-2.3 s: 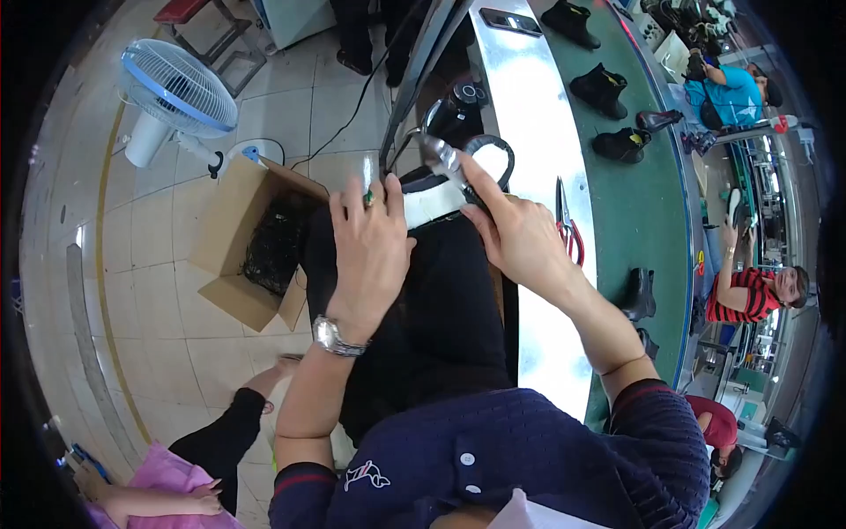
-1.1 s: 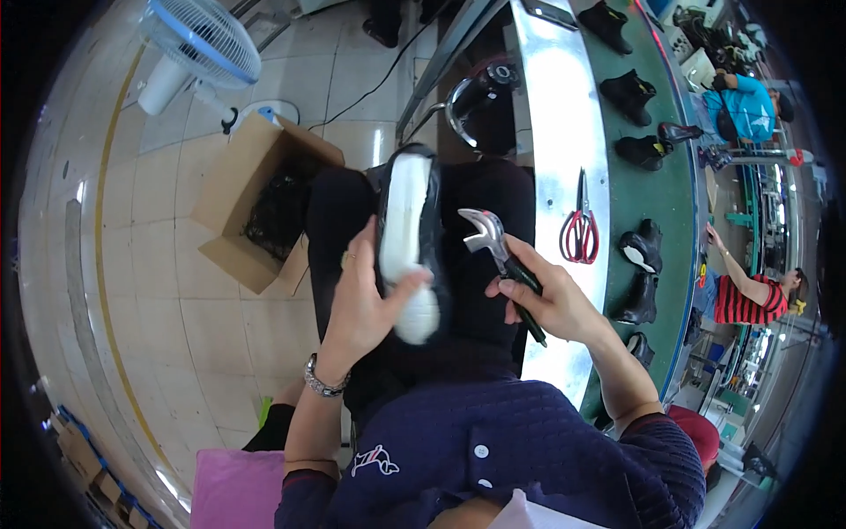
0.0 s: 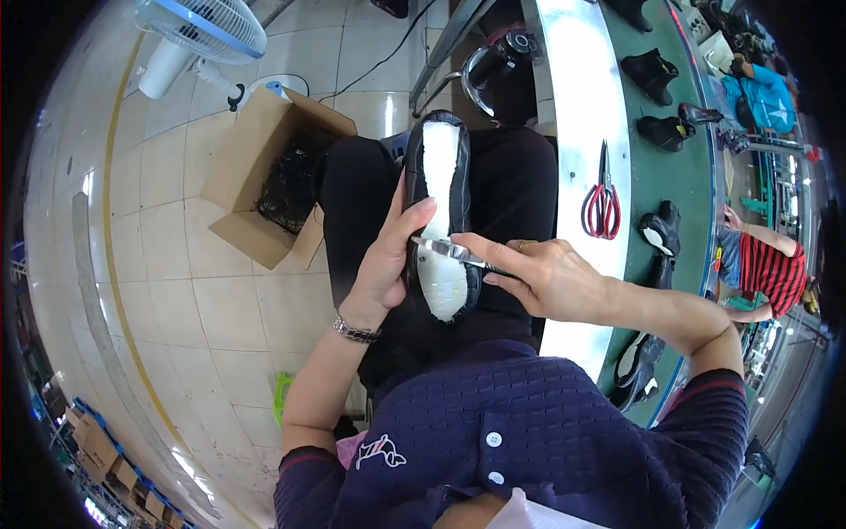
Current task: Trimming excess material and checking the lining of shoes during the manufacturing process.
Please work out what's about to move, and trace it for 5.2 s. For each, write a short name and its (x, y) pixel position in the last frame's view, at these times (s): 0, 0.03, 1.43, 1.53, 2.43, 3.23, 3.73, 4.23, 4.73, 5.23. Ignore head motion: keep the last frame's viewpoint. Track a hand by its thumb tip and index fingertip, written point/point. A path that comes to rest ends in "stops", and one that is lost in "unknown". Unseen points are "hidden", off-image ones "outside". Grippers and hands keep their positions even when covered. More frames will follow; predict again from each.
black ankle boot with white insole: (440, 216) (441, 213) (437, 210) (442, 210) (443, 207) (434, 206) (418, 205) (422, 224) (445, 235) (610, 221)
green-handled lasting pliers: (467, 257) (469, 252) (466, 250) (490, 250) (438, 246) (423, 270) (404, 266) (572, 240) (584, 264) (587, 271)
left hand: (425, 197)/(417, 167) (432, 196)/(418, 165) (380, 228)/(406, 194) (384, 234)/(414, 201) (454, 290)/(406, 202) (441, 318)/(428, 229) (437, 316)/(439, 261) (471, 253)/(424, 180) (453, 298)/(437, 191) (582, 325)/(573, 184)
right hand: (496, 277)/(459, 229) (498, 276)/(462, 225) (517, 259)/(466, 230) (517, 263)/(447, 259) (491, 253)/(423, 225) (485, 264)/(419, 240) (478, 261)/(405, 228) (563, 266)/(581, 224) (556, 286)/(570, 248) (628, 274)/(650, 249)

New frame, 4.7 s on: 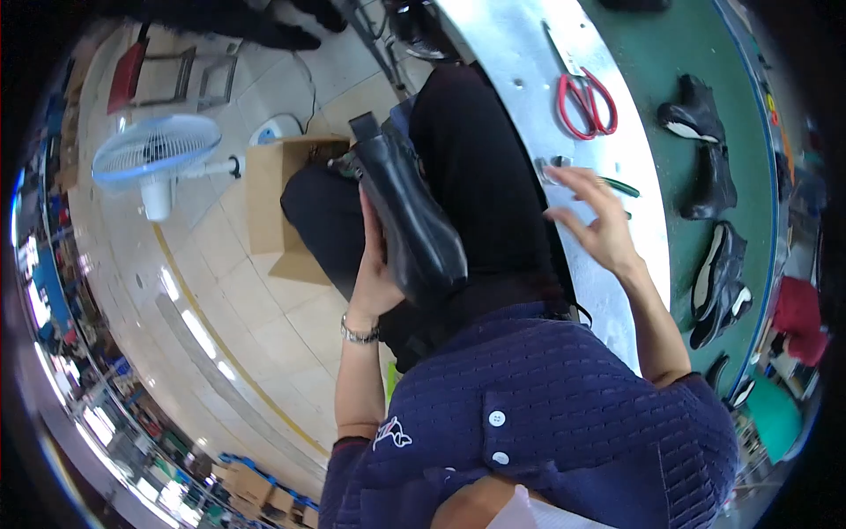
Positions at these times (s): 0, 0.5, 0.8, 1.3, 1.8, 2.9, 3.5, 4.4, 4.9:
black ankle boot with white insole: (410, 218) (594, 111) (680, 65) (665, 60) stops
black ankle boot on yellow last: outside outside outside outside (638, 4) (325, 155) (379, 200) (416, 242) (411, 233)
left hand: (434, 279)/(360, 196) (524, 294)/(466, 112) (477, 233)/(475, 172) (442, 232)/(443, 194) (435, 211)/(439, 176) (405, 186)/(373, 137) (428, 265)/(347, 185) (448, 302)/(401, 258) (439, 288)/(394, 253)
right hand: (550, 220)/(548, 169) (624, 179)/(650, 128) (675, 83)/(702, 78) outside outside (347, 229)/(340, 135) (435, 264)/(406, 211) (431, 284)/(405, 253) (412, 277)/(404, 248)

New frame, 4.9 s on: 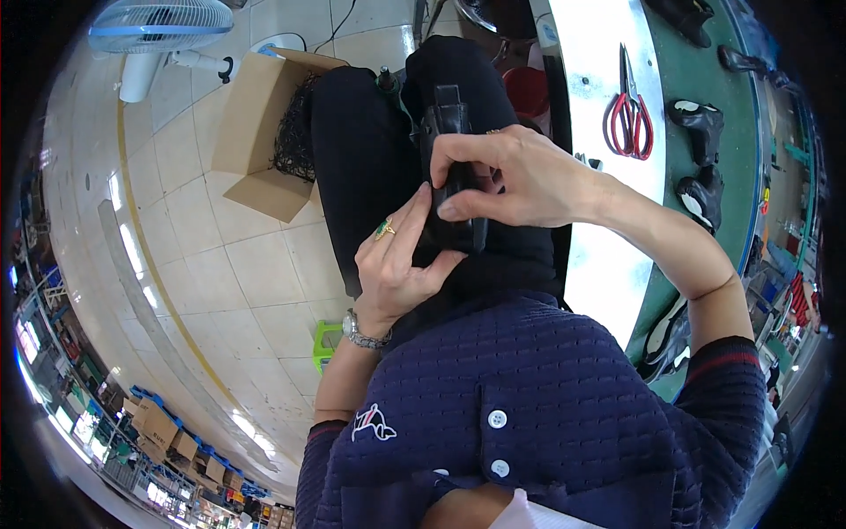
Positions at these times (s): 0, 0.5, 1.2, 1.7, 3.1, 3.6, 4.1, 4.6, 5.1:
black ankle boot on yellow last: (453, 172) (402, 140) (390, 150) (413, 144) (442, 137) (443, 141) (422, 148) (403, 154) (403, 147)
green-handled lasting pliers: (590, 164) (590, 164) (590, 164) (599, 189) (415, 45) outside (360, 54) (612, 190) (604, 202)
thin black tie strap: hidden hidden (348, 95) (382, 99) (408, 87) (403, 91) (390, 94) (359, 98) (378, 92)
left hand: (454, 243)/(426, 188) (406, 182)/(362, 136) (345, 45)/(340, 42) (352, 73)/(355, 52) (375, 91)/(370, 51) (371, 94)/(366, 61) (351, 83)/(328, 65) (334, 92)/(375, 39) (383, 139)/(337, 110)
right hand: (449, 219)/(445, 184) (445, 253)/(453, 142) (446, 211)/(439, 145) (598, 189)/(594, 172) (490, 82)/(446, 26) (419, 21)/outside (431, 78)/(375, 23) (592, 214)/(602, 185) (622, 141)/(619, 135)

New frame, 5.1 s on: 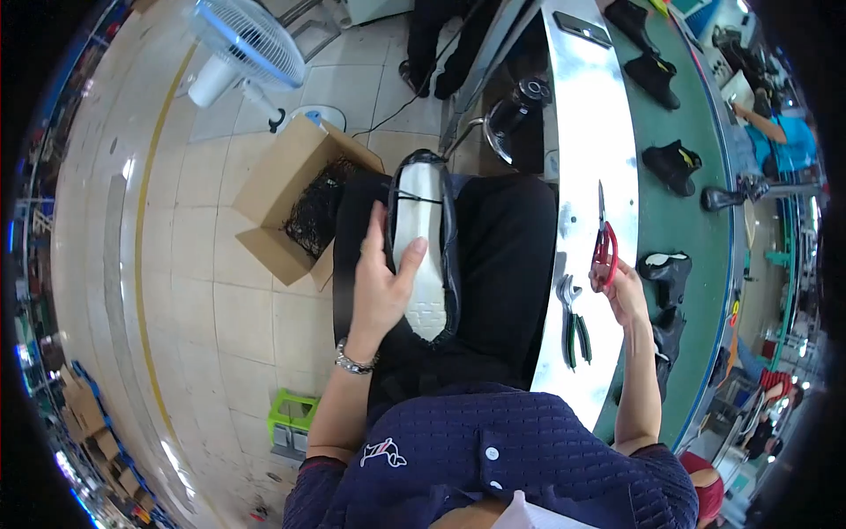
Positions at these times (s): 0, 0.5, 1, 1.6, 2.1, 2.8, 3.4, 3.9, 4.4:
black ankle boot on yellow last: (424, 249) (441, 246) (457, 238) (464, 239) (478, 225) (491, 161) (493, 183) (486, 176) (485, 176)
green-handled lasting pliers: (572, 319) (572, 319) (572, 319) (572, 319) (576, 307) (581, 210) (565, 193) (573, 143) (561, 146)
red-handled scissors: (604, 243) (458, 274) (496, 299) (617, 244) (619, 230) stops
left hand: (414, 238)/(382, 203) (423, 243)/(406, 215) (436, 197)/(431, 188) (280, 162)/(280, 154) (517, 240)/(526, 198) (514, 111)/(488, 116) (504, 214)/(510, 152) (506, 203)/(506, 157) (509, 201)/(508, 156)
right hand: (598, 267)/(597, 262) (513, 283)/(472, 326) (510, 305)/(506, 332) (588, 269)/(600, 258) (561, 314)/(580, 288) (565, 214)/(560, 170) (551, 217)/(552, 174) (564, 169)/(562, 125) (557, 172)/(558, 131)

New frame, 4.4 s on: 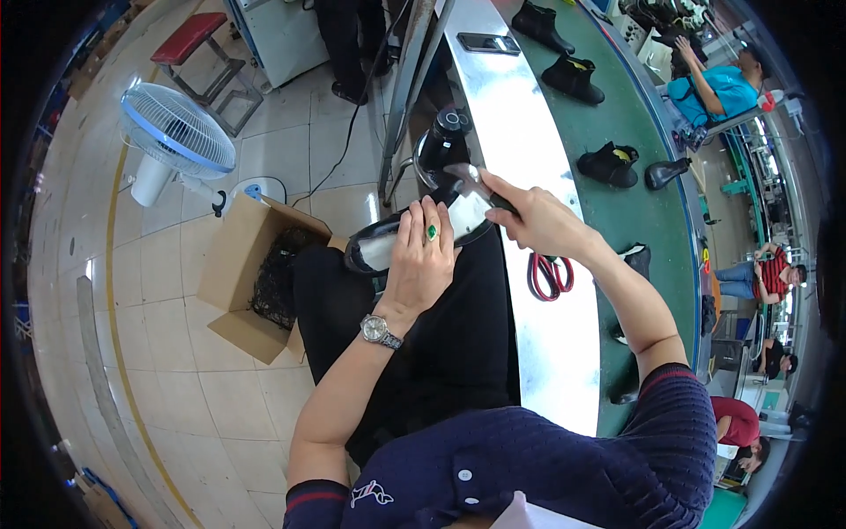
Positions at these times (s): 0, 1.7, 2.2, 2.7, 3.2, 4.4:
black ankle boot on yellow last: (423, 230) (431, 231) (429, 219) (441, 217) (413, 219) (426, 212)
green-handled lasting pliers: (486, 193) (450, 214) (435, 193) (450, 221) (417, 178) (457, 204)
left hand: (452, 247)/(440, 206) (423, 253)/(419, 215) (422, 242)/(417, 212) (419, 242)/(402, 215) (391, 250)/(374, 213) (419, 247)/(409, 212)
right hand: (490, 211)/(484, 168) (486, 235)/(462, 189) (473, 224)/(461, 165) (488, 227)/(470, 185) (453, 225)/(438, 169) (477, 211)/(471, 175)

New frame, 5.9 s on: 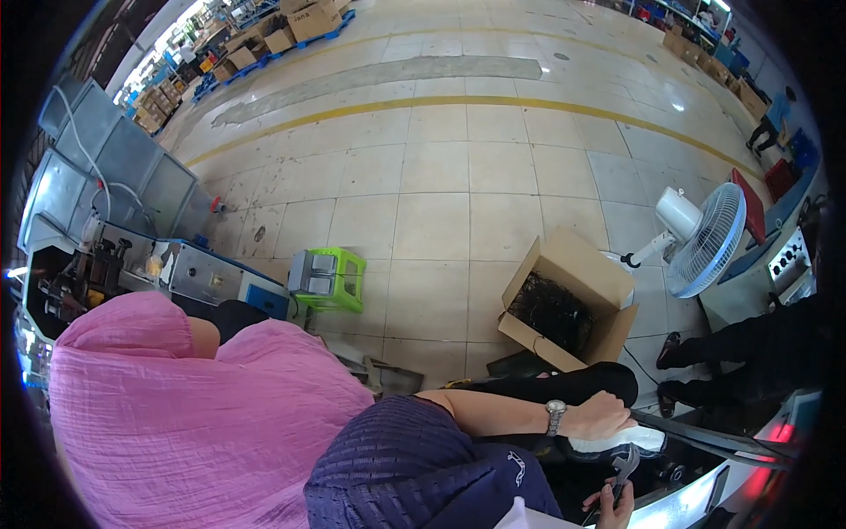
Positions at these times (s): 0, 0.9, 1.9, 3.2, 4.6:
black ankle boot on yellow last: (612, 440) (607, 459) (605, 458) (608, 457) (612, 453)
green-handled lasting pliers: (621, 476) (606, 472) (676, 453) (591, 478) (568, 458)
left hand: (632, 425)/(610, 421) (594, 450)/(605, 435) (630, 451)/(636, 434) (606, 449)/(613, 430) (562, 484)/(610, 428)
right hand: (602, 488)/(605, 482) (594, 497)/(615, 457) (656, 463)/(687, 436) (585, 499)/(603, 466) (569, 487)/(579, 457)

